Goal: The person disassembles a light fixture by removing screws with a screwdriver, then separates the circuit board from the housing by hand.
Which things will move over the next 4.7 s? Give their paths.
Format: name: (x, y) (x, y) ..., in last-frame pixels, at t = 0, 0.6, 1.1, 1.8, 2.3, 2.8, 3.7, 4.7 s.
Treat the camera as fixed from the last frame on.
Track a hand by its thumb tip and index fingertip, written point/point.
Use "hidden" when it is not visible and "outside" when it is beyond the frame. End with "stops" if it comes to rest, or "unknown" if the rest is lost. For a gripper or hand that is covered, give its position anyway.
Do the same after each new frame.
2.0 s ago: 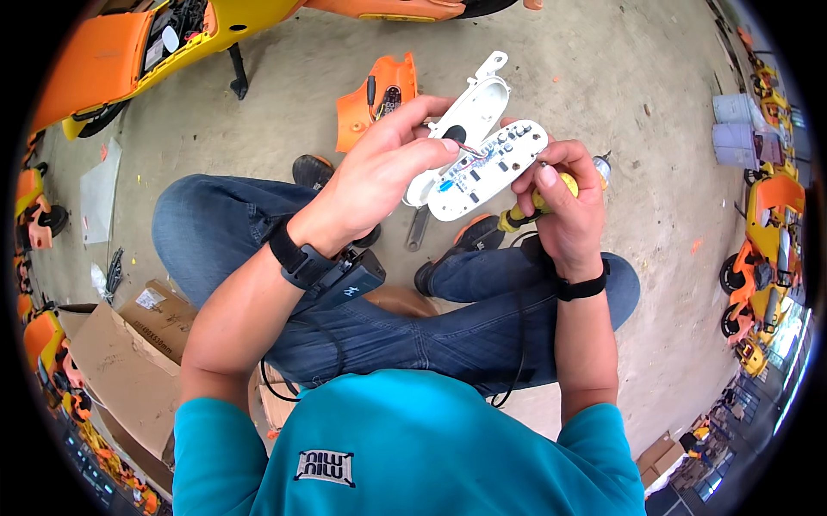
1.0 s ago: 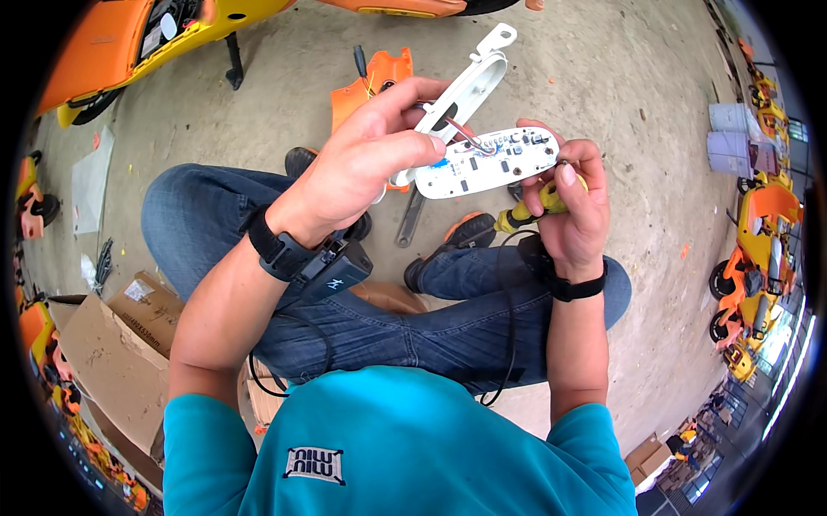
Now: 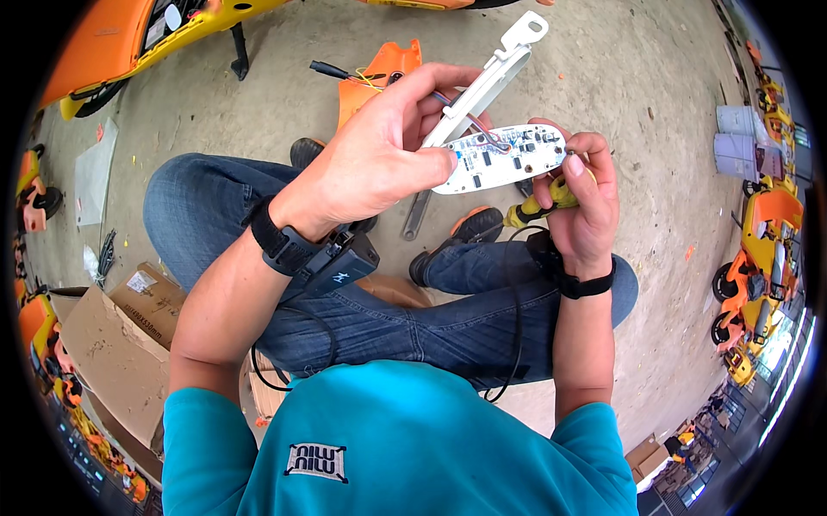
white plastic housing: (476, 98) (478, 98) (482, 99) (480, 101) (477, 103) (466, 100) (468, 111) (457, 107)
white oval circuit board: (498, 159) (500, 161) (503, 160) (500, 161) (495, 162) (486, 157) (486, 163) (469, 161)
left hand: (464, 163)/(488, 84) (466, 164)/(489, 88) (462, 169)/(487, 84) (455, 167)/(486, 82) (450, 168)/(484, 83) (435, 160)/(475, 85) (430, 166)/(468, 100) (435, 158)/(463, 104)
right hand: (574, 159)/(570, 147) (573, 162)/(571, 149) (570, 164)/(573, 150) (571, 165)/(573, 151) (570, 147)/(562, 137) (499, 141)/(501, 142) (488, 172)/(489, 171) (501, 162)/(502, 165)

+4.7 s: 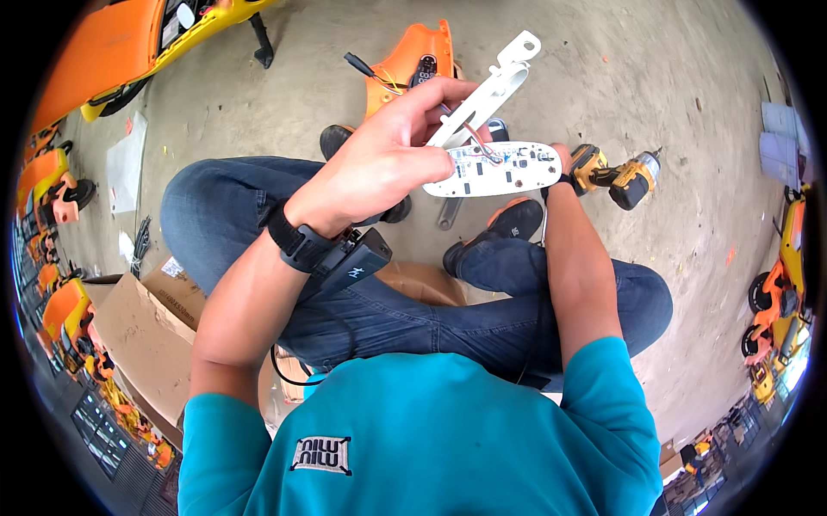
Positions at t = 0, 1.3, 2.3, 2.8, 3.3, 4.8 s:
white oval circuit board: (492, 169) (512, 187) (525, 182) (517, 182) (508, 181) (515, 185)
yellow-handled screwdriver: hidden (566, 254) (564, 240) (554, 243) stops
left hand: (452, 168)/(487, 101) (476, 197)/(499, 99) (480, 178)/(488, 100) (472, 172)/(479, 99) (464, 184)/(489, 89) (470, 190)/(489, 99)
right hand: (542, 150)/(544, 152) (579, 182)/(558, 154) (570, 193)/(566, 161) (570, 181)/(558, 156) (579, 170)/(559, 151) (582, 179)/(569, 151)

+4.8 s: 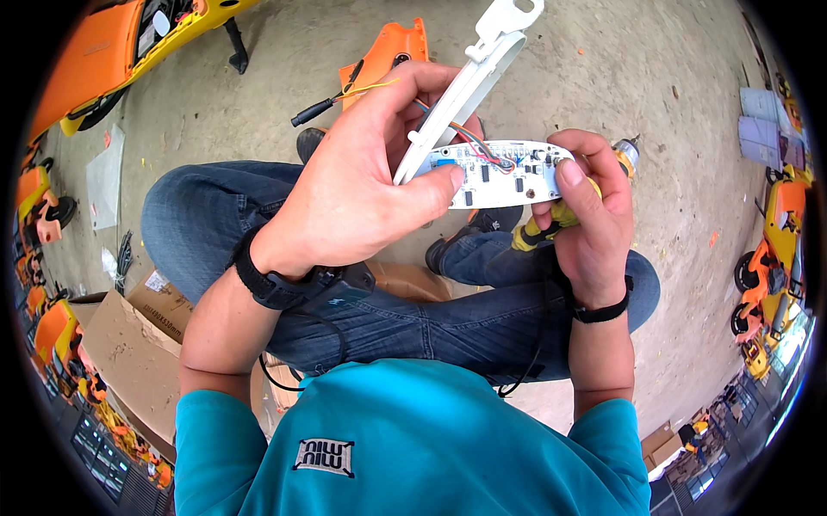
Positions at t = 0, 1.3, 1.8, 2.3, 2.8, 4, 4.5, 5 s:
white plastic housing: (457, 99) (461, 102) (465, 110) (468, 118) (449, 102) (441, 113) (438, 110) (434, 109)
left hand: (455, 181)/(470, 89) (450, 182)/(466, 92) (448, 186)/(468, 89) (443, 187)/(467, 93) (447, 181)/(461, 100) (470, 195)/(475, 116) stops
right hand: (566, 165)/(551, 139) (567, 171)/(559, 139) (565, 174)/(558, 142) stops

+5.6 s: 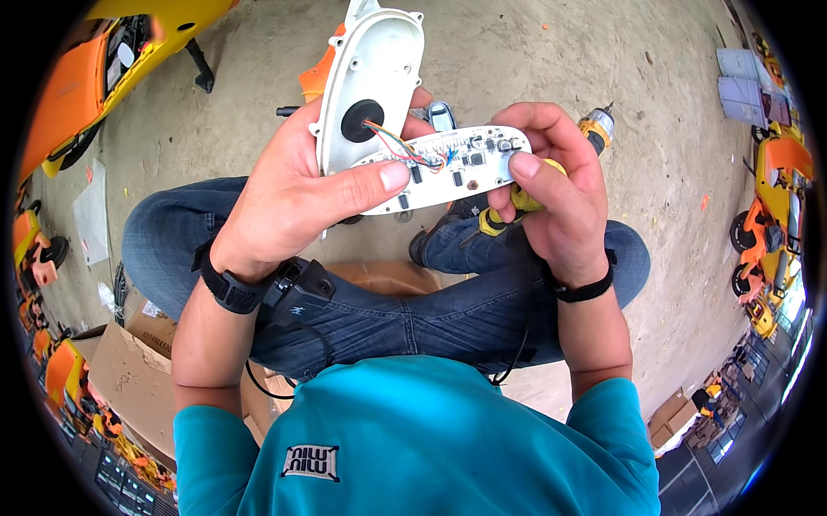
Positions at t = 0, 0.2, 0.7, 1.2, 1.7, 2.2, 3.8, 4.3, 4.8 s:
white plastic housing: (367, 102) (365, 103) (365, 101) (365, 114) (358, 121) (357, 117) (316, 94) (321, 90) (328, 96)
white oval circuit board: (438, 168) (436, 170) (438, 172) (436, 181) (433, 192) (433, 189) (410, 156) (410, 148) (413, 160)
yellow-handled screwdriver: (508, 213) (507, 213) (512, 205) (543, 191) (547, 196) (544, 195) (660, 140) (646, 138) (669, 153)
left hand: (409, 169)/(420, 95) (407, 171)/(413, 93) (404, 179)/(414, 98) (403, 196)/(417, 111) (394, 207)/(412, 119) (395, 201)/(410, 118) (358, 163)/(375, 74) (364, 153)/(379, 69) (358, 158)/(376, 72)
right hand: (517, 158)/(495, 118) (516, 161)/(495, 121) (513, 166)/(496, 126) (513, 184)/(500, 141) (507, 194)/(495, 146) (509, 190)/(495, 142) (698, 108)/(685, 98) (697, 109)/(638, 82) (701, 179)/(661, 130)

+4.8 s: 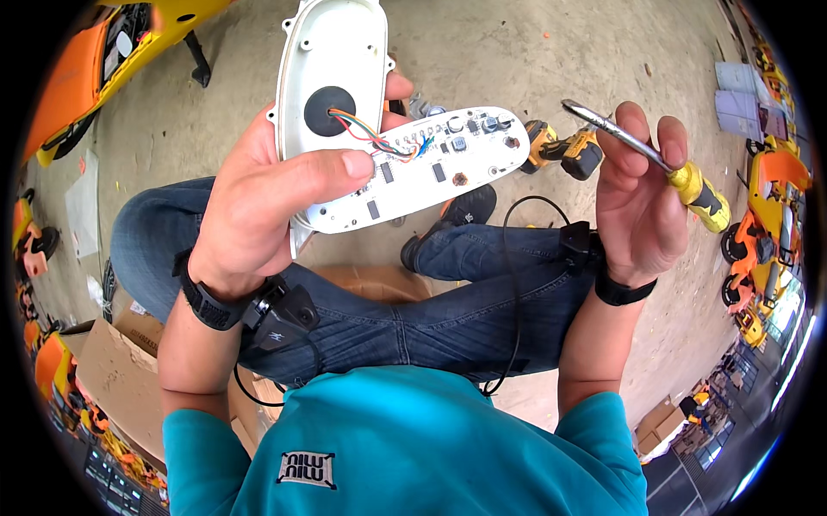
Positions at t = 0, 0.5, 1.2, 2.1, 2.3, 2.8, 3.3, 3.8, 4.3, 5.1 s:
white plastic housing: (331, 97) (338, 100) (344, 105) (366, 114) (379, 118) (397, 125) (402, 123) (403, 125) (391, 121) (393, 120)
white oval circuit board: (416, 168) (426, 174) (431, 177) (434, 186) (441, 196) (439, 203) stops
yellow-handled screwdriver: (675, 172) (675, 202) (669, 218) (593, 273) (510, 262) (498, 258) (495, 250) (499, 249) (472, 250) (473, 237)
left hand: (361, 164)/(380, 73) (372, 173)/(388, 85) (386, 178)/(396, 87) (404, 188)/(419, 100) (409, 196)/(427, 105) (424, 208)/(442, 124) (423, 210)/(447, 137) (422, 214)/(449, 146) (418, 202)/(438, 138) (424, 203)/(437, 123)
right hand: (704, 198)/(668, 148) (673, 204)/(669, 154) (661, 226)/(637, 182) (517, 261)/(566, 177) (459, 224)/(529, 191) (459, 213)/(521, 193) (458, 204)/(517, 191) (465, 197)/(520, 191) (451, 207)/(499, 187) (489, 186)/(497, 186)

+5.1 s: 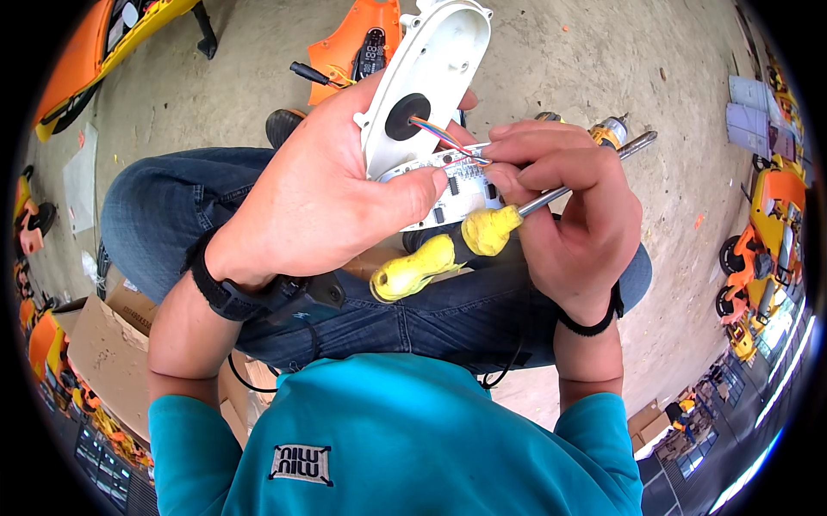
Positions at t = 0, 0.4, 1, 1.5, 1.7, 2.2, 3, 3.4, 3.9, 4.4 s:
white plastic housing: (420, 94) (415, 93) (387, 82) (391, 73) (394, 73) (399, 75) (401, 71) (400, 74) (397, 66) (403, 65)
white oval circuit board: (460, 184) (459, 184) (459, 163) (455, 163) (456, 165) (453, 168) (453, 166) (454, 169) (454, 161) (452, 161)
yellow-handled screwdriver: (495, 226) (492, 223) (697, 169) (686, 204) (680, 207) (673, 209) (671, 208) (671, 208) (687, 214) (577, 314)
left hand: (448, 185)/(466, 102) (449, 185)/(466, 100) (423, 159)/(446, 81) (412, 130)/(448, 78) (415, 135)/(453, 80) (412, 145)/(455, 84) (407, 140)/(451, 80) (418, 148)/(456, 81) (397, 117)/(444, 74) (406, 119)/(452, 78)
right hand: (514, 173)/(527, 174) (505, 169)/(543, 167) (708, 145)/(646, 117) (694, 179)/(629, 141) (683, 177)/(613, 145) (669, 173)/(601, 151) (665, 169)/(600, 148) (666, 170)/(601, 149) (700, 182)/(634, 131) (562, 297)/(539, 202)

